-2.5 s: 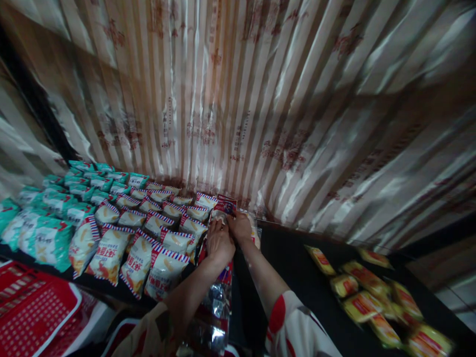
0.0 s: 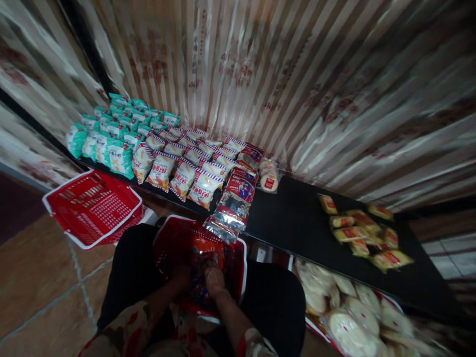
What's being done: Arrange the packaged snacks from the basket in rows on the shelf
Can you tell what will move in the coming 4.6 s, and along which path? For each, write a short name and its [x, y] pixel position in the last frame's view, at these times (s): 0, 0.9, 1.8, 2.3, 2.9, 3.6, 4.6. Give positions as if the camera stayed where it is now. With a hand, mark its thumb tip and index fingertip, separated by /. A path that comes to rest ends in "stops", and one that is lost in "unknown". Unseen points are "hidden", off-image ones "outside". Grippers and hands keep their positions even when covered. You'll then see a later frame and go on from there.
red and silver snack packet: [199, 283] [208, 264] [255, 214] [257, 179] [253, 162] [252, 160] [253, 158]
left hand: [192, 276]/[197, 268] [189, 261]/[199, 247] [246, 212]/[243, 194] [249, 197]/[255, 193] [250, 182]/[252, 177] [246, 178]/[249, 174] [249, 192]/[249, 182]
right hand: [207, 271]/[201, 267] [228, 268]/[225, 271] [266, 219]/[262, 221] [264, 181]/[261, 185] [263, 171]/[262, 166] [258, 168]/[256, 166] [246, 162]/[246, 158]

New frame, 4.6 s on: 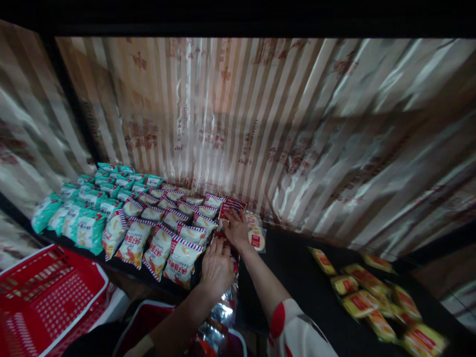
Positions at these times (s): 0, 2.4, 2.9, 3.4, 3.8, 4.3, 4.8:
red and silver snack packet: hidden hidden hidden hidden outside outside [230, 299]
right hand: [225, 220]/[225, 215] outside outside outside outside outside [241, 309]/[239, 297]

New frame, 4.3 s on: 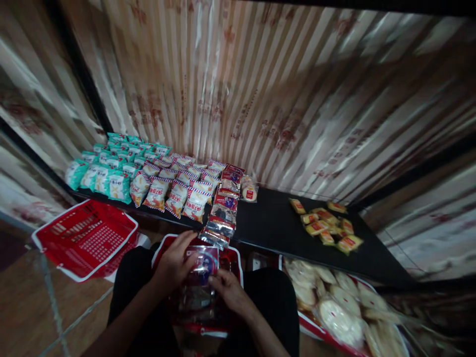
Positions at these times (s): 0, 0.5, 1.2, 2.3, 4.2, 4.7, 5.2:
red and silver snack packet: [199, 280] [234, 225] [229, 196] [228, 192] stops
left hand: [194, 251]/[198, 236] [221, 242]/[223, 227] [225, 212]/[229, 205] [224, 209]/[227, 203] [186, 291]/[189, 276] unknown
right hand: [209, 276]/[211, 287] [243, 220]/[241, 218] [239, 190]/[239, 187] [239, 190]/[236, 187] [192, 298]/[187, 295] [191, 329]/[187, 324] [206, 286]/[204, 294]

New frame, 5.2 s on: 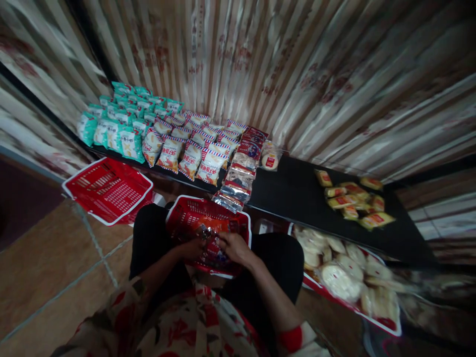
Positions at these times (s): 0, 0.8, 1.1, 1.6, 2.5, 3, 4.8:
red and silver snack packet: [211, 248] [244, 211] [251, 197] [250, 171] [246, 164] [247, 156] [245, 161]
right hand: [219, 242]/[217, 248] [259, 210]/[257, 203] [265, 190]/[263, 190] [262, 162]/[267, 157] [255, 157]/[257, 150] [249, 156]/[251, 149] [213, 264]/[208, 265]

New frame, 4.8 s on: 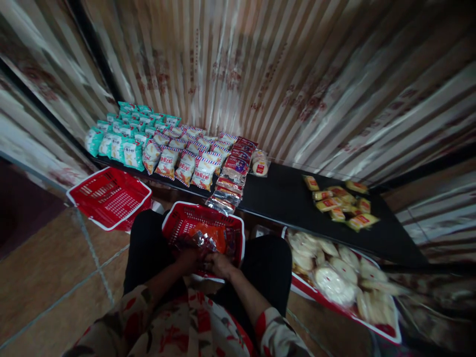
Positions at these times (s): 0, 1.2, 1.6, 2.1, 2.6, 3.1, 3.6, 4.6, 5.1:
red and silver snack packet: [203, 261] [245, 199] [244, 185] [237, 176] [235, 173] [234, 173] [235, 171] [240, 167] [237, 164]
right hand: [207, 268]/[202, 268] [250, 202]/[245, 202] [251, 183]/[253, 181] [247, 172]/[249, 165] [243, 173]/[244, 167] [243, 172]/[244, 167] [245, 170]/[246, 163] [253, 164]/[256, 159] [248, 161]/[249, 155]

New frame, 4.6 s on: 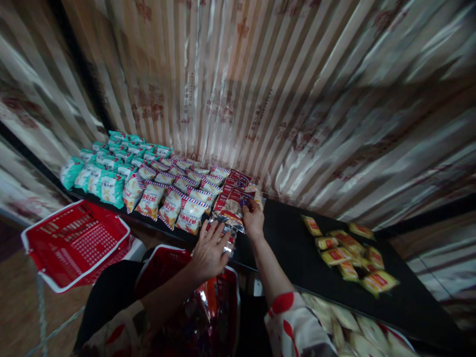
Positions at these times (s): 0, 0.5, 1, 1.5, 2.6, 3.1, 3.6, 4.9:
red and silver snack packet: hidden hidden hidden hidden [185, 328] [185, 331] [183, 330] [252, 220]
left hand: [230, 252]/[231, 233] [225, 258]/[229, 243] [225, 256]/[229, 243] [224, 256]/[229, 242] [183, 329]/[184, 329] [189, 312]/[184, 319] [186, 301]/[182, 298] [248, 254]/[254, 230]
right hand: [246, 205]/[248, 198] [240, 202]/[241, 193] [235, 202]/[235, 196] [223, 208]/[223, 201] [186, 349]/[180, 330] [183, 326]/[182, 330] [195, 317]/[184, 310] [263, 217]/[262, 218]

